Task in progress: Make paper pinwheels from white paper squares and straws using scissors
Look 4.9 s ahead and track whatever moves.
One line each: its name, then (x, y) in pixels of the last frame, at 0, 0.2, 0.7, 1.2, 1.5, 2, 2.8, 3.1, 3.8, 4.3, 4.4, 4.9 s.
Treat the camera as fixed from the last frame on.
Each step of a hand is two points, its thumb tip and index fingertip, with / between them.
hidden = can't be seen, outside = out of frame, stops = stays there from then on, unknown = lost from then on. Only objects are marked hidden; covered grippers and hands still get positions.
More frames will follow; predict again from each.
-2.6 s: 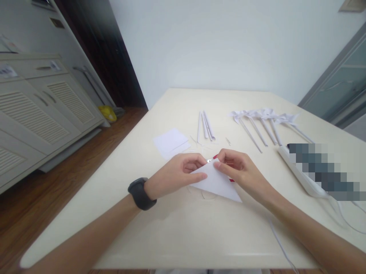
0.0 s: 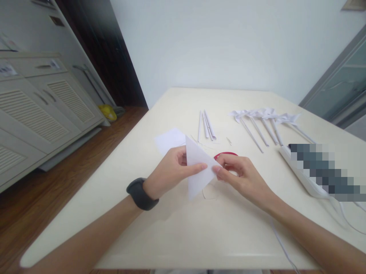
right hand: (215, 166)/(221, 179) (215, 166)/(221, 179) (214, 167)/(221, 180) (215, 167)/(221, 180) (215, 167)/(222, 180) (214, 167)/(222, 180) (215, 167)/(223, 180) (215, 168)/(224, 180) (215, 168)/(223, 180) (217, 167)/(223, 177) (223, 161)/(223, 170) (229, 169)/(222, 161)

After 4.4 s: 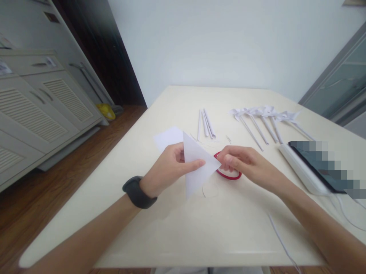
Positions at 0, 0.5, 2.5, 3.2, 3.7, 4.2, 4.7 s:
white folded paper triangle: (197, 164) (194, 162) (185, 156) stops
red-handled scissors: (220, 163) (220, 162) (229, 168) stops
left hand: (207, 164)/(207, 155) (204, 163)/(204, 154) (195, 154)/(197, 136) stops
right hand: (222, 159)/(222, 168) (229, 168)/(221, 159) (222, 171)/(228, 179) (221, 174)/(227, 180) (222, 173)/(227, 180) (223, 173)/(231, 182) (221, 176)/(231, 182)

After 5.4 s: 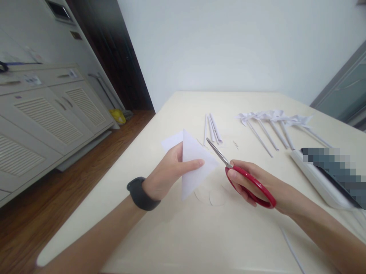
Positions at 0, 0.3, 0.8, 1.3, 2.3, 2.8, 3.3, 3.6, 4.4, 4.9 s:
white folded paper triangle: (194, 164) (196, 166) (202, 171) (203, 174) (203, 175) (203, 175) (203, 175) (202, 173) (195, 166) (194, 164)
red-handled scissors: (236, 170) (236, 163) (234, 160) (236, 162) (235, 161) (236, 159) (236, 160) (237, 158) (238, 171) (236, 175)
left hand: (204, 163)/(205, 148) (206, 164)/(206, 150) (213, 173)/(213, 155) (215, 175)/(216, 155) (216, 175)/(217, 155) (215, 175)/(216, 160) (215, 176)/(216, 160) (214, 174)/(215, 162) (202, 161)/(208, 151) (201, 159)/(207, 146)
right hand: (229, 177)/(241, 185) (231, 176)/(240, 179) (224, 178)/(229, 171) (225, 180)/(230, 171) (226, 177)/(230, 169) (227, 176)/(232, 169) (226, 177)/(232, 169) (226, 174)/(234, 170) (235, 175)/(242, 183) (230, 181)/(238, 187)

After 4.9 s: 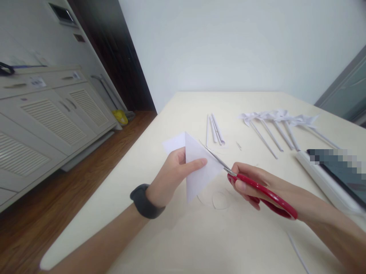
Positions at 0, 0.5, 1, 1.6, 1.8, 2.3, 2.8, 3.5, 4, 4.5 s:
white folded paper triangle: (198, 167) (198, 167) (199, 166) (199, 167) (206, 176) (214, 190) (215, 194) (215, 197) stops
red-handled scissors: (241, 179) (240, 178) (240, 177) (239, 177) (242, 165) (237, 168) (235, 171) (237, 168) stops
left hand: (205, 161)/(211, 148) (206, 160)/(211, 149) (207, 158)/(211, 149) (208, 160)/(211, 152) (216, 172)/(220, 161) (227, 185)/(228, 177) (222, 171)/(224, 176) (218, 168)/(225, 170) (213, 161)/(224, 170) (216, 162)/(223, 167)
right hand: (236, 185)/(244, 191) (237, 184)/(246, 191) (236, 184)/(244, 191) (232, 183)/(244, 192) (236, 178)/(246, 182) (230, 192)/(235, 180) (231, 196)/(235, 184) (232, 193)/(240, 184) (232, 194)/(240, 184) (234, 194)/(237, 183)

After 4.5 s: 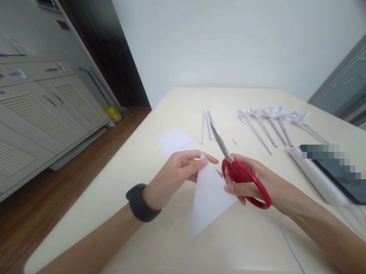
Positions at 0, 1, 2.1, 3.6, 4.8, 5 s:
white folded paper triangle: (210, 196) (211, 197) (212, 197) (216, 166) (219, 151) (218, 150)
red-handled scissors: (233, 164) (234, 165) (234, 164) (249, 145) (251, 139) (253, 138)
left hand: (210, 159)/(218, 163) (209, 157)/(217, 161) (206, 154)/(216, 156) (216, 196)/(226, 176) (211, 178)/(209, 181) (205, 168)/(207, 170)
right hand: (229, 191)/(232, 179) (229, 191)/(234, 180) (230, 190)/(237, 180) (238, 163)/(244, 164) (241, 157)/(246, 157) (244, 155)/(245, 156)

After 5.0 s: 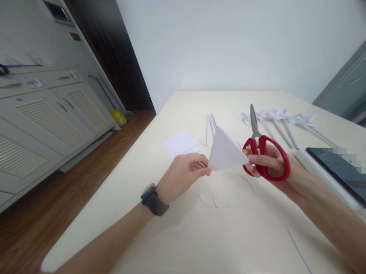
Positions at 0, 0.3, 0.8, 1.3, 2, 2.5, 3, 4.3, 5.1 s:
white folded paper triangle: (224, 153) (210, 183) (227, 202) (222, 197) (219, 195) (219, 199) (222, 202) (223, 190) (221, 185)
red-handled scissors: (258, 141) (249, 150) (244, 157) (247, 159) (237, 177) (235, 177) (233, 178) (241, 163) (244, 161)
left hand: (211, 170)/(214, 173) (207, 158)/(214, 160) (216, 162)/(218, 147) (218, 170)/(213, 169) (214, 160)/(212, 169) (215, 161)/(214, 170) (213, 163)/(215, 171) (226, 178)/(226, 167) (229, 177)/(232, 162)
right hand: (250, 157)/(250, 158) (243, 165)/(241, 164) (235, 179)/(240, 169) (242, 168)/(248, 174) (233, 182)/(239, 190) (229, 184)/(234, 189) (229, 187)/(233, 190) (232, 182)/(239, 175) (235, 180)/(238, 170)

